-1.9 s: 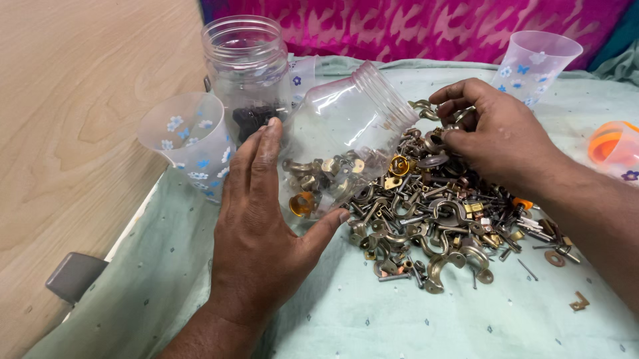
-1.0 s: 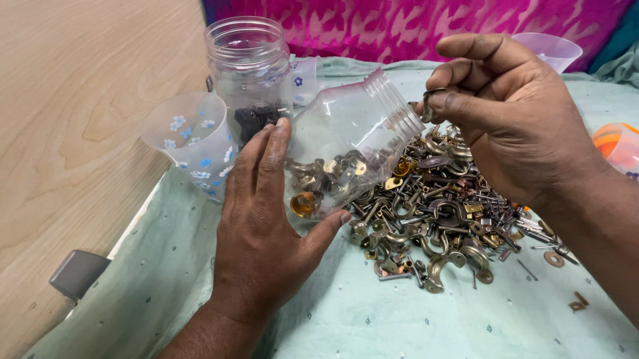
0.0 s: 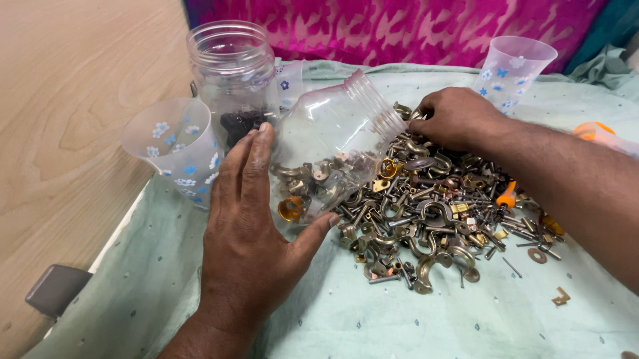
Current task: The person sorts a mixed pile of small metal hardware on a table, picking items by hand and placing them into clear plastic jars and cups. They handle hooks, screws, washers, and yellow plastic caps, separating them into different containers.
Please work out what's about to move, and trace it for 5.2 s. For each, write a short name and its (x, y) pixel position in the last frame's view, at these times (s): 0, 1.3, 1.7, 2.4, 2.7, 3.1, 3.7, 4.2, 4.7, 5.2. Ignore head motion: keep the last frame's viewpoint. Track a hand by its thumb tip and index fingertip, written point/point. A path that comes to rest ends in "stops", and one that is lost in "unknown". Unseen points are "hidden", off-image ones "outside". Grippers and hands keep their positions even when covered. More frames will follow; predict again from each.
clear plastic jar with tapered neck: (332, 150) (331, 151) (329, 153) (330, 153) (333, 149) (332, 152) (332, 150) (339, 156) (319, 143) (309, 147)
bunch of metal saddle clamps: hidden hidden hidden (451, 107) (447, 126) hidden hidden hidden hidden hidden
metal saddle clamp: hidden hidden hidden hidden hidden hidden (395, 187) (401, 126) hidden hidden
left hand: (333, 223)/(262, 129) (331, 223)/(259, 128) (330, 225)/(258, 131) (329, 225)/(258, 131) (332, 224)/(259, 128) (332, 224)/(260, 130) (333, 221)/(261, 127) (333, 226)/(275, 129) (338, 213)/(239, 129) (343, 220)/(244, 136)
right hand: (410, 126)/(422, 116) (406, 136)/(397, 113) (404, 135)/(404, 117) (429, 87)/(427, 103) (450, 75)/(430, 92) (508, 13)/(435, 18) (404, 192)/(400, 184) (430, 109)/(402, 106) (377, 233)/(379, 192) (384, 252)/(383, 214)

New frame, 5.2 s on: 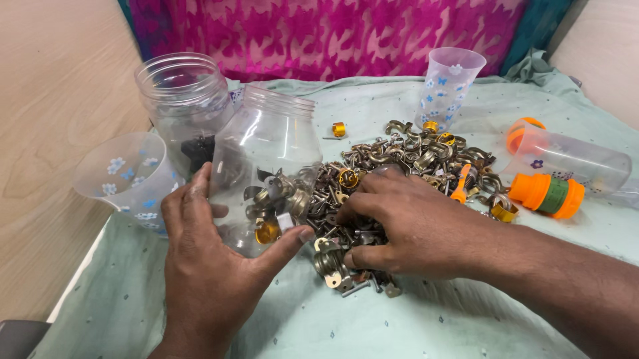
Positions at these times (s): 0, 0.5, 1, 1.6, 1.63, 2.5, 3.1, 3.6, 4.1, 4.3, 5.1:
clear plastic jar with tapered neck: (268, 168) (271, 167) (273, 166) (298, 178) (298, 178) (285, 174) (303, 179) (295, 178) (293, 173) (303, 180) (302, 178)
metal saddle clamp: hidden hidden (399, 176) (383, 84) (373, 94) hidden hidden hidden hidden hidden hidden
metal saddle clamp: hidden hidden hidden hidden hidden (405, 155) (398, 90) hidden hidden hidden hidden
metal saddle clamp: hidden hidden hidden hidden hidden hidden hidden hidden (381, 158) (396, 115) hidden
left hand: (307, 235)/(203, 162) (304, 236)/(200, 163) (306, 237)/(204, 162) (319, 253)/(229, 161) (318, 253)/(230, 161) (314, 247)/(218, 160) (317, 253)/(234, 161) (316, 249)/(227, 160) (314, 245)/(225, 160) (318, 253)/(232, 161) (318, 251)/(234, 159)
right hand: (352, 260)/(349, 224) (381, 167)/(381, 151) (401, 181)/(375, 148) (403, 83)/(401, 62) (394, 93)/(391, 77) (415, 148)/(400, 120) (406, 94)/(404, 50) (380, 132)/(382, 121) (386, 164)/(386, 151) (403, 111)/(393, 101) (367, 194)/(380, 180)

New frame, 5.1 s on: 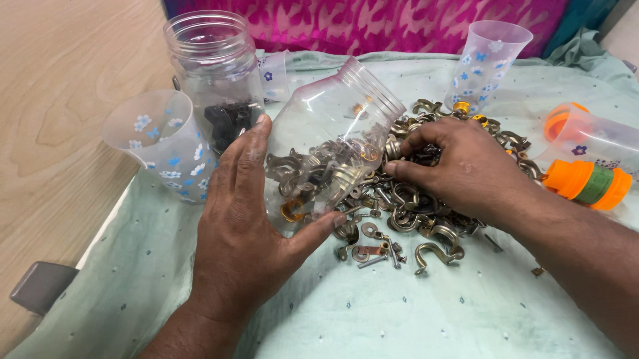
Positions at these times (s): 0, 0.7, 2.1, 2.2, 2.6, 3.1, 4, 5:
clear plastic jar with tapered neck: (329, 146) (331, 148) (331, 149) (332, 148) (328, 145) (329, 146) (304, 136) (327, 144)
metal saddle clamp: (392, 150) (426, 67) hidden hidden hidden hidden hidden hidden
left hand: (339, 222)/(260, 121) (339, 222)/(264, 119) (340, 223)/(263, 121) (339, 223)/(262, 121) (337, 220)/(259, 118) (338, 222)/(257, 120) (332, 211)/(237, 118) (340, 222)/(259, 119)
right hand: (391, 170)/(405, 158) (435, 81)/(439, 46) (440, 77)/(434, 63) (435, 79)/(426, 69) (399, 155)/(400, 145) (434, 78)/(445, 48) (423, 146)/(426, 129) (456, 145)/(473, 130)

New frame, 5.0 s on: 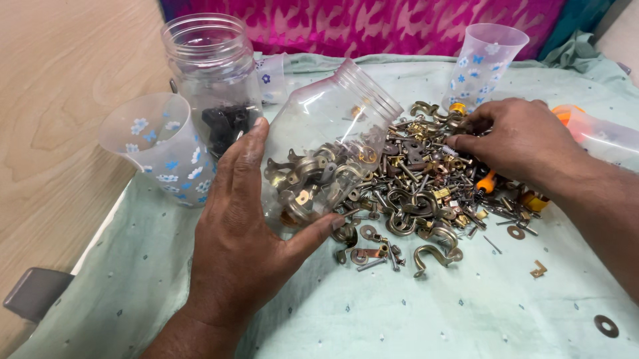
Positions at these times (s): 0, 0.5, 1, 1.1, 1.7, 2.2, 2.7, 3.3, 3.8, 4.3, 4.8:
clear plastic jar with tapered neck: (326, 148) (331, 152) (326, 148) (325, 146) (325, 146) (334, 152) (331, 151) (337, 156) (329, 149) (330, 155) (334, 157)
metal saddle clamp: (461, 128) (408, 93) hidden hidden hidden hidden hidden hidden hidden hidden hidden
metal saddle clamp: hidden hidden hidden hidden (420, 110) (391, 110) hidden hidden hidden hidden hidden
metal saddle clamp: hidden hidden hidden hidden hidden hidden hidden hidden hidden (464, 145) (422, 84)
left hand: (339, 225)/(258, 123) (338, 228)/(260, 127) (338, 224)/(258, 124) (338, 225)/(257, 123) (339, 226)/(256, 123) (338, 229)/(266, 125) (338, 228)/(265, 124) (338, 230)/(272, 122) (335, 224)/(262, 125) (337, 226)/(265, 126) (338, 230)/(269, 123)
right hand: (454, 147)/(471, 132) (416, 87)/(409, 94) (416, 113)/(428, 100) (421, 138)/(440, 111) (423, 127)/(431, 100) (416, 99)/(391, 112) (484, 160)/(487, 144) (446, 113)/(429, 106) (456, 168)/(451, 154) (470, 157)/(462, 138) (440, 85)/(434, 73)

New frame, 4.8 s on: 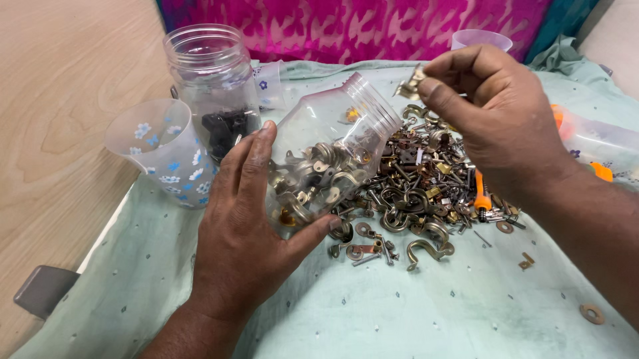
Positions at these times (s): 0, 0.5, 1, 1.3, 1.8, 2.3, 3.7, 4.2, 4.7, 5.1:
small metal clamp: hidden hidden hidden hidden hidden hidden (415, 123) (366, 104) hidden hidden
right hand: (428, 86)/(423, 74) (432, 149)/(436, 127) (404, 96)/(405, 87) (412, 97)/(398, 105) (437, 126)/(448, 119) (422, 119)/(425, 100) (421, 130)/(421, 122) (395, 103)/(390, 88) (370, 183)/(377, 143) (395, 158)/(405, 138)

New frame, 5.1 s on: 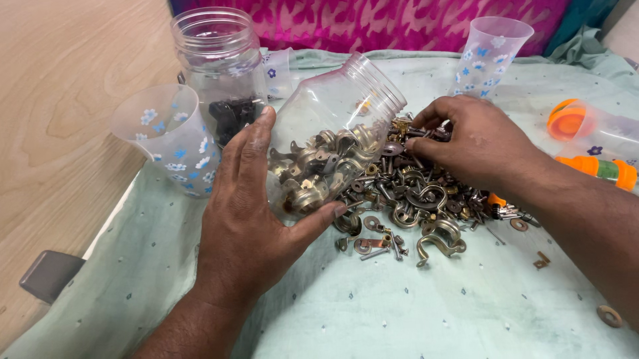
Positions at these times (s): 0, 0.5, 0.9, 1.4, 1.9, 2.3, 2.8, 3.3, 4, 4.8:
clear plastic jar with tapered neck: (332, 140) (331, 139) (326, 137) (335, 141) (327, 138) (309, 129) (329, 138) (332, 141) (325, 135) (333, 141)
large round metal washer: (392, 149) (404, 141) (415, 135) (430, 83) (423, 81) (417, 136) stops
left hand: (341, 214)/(266, 113) (340, 214)/(265, 113) (339, 211)/(262, 111) (338, 216)/(271, 113) (339, 211)/(263, 111) (336, 198)/(241, 110) (342, 211)/(265, 111) (342, 211)/(266, 113) (341, 210)/(262, 112) (340, 212)/(268, 111)
right hand: (406, 151)/(416, 131) (380, 182)/(387, 144) (425, 143)/(420, 133) (446, 68)/(441, 66) (438, 82)/(431, 66) (428, 203)/(429, 186) (441, 111)/(435, 109) (422, 94)/(412, 78) (383, 154)/(382, 126) (427, 75)/(424, 50)

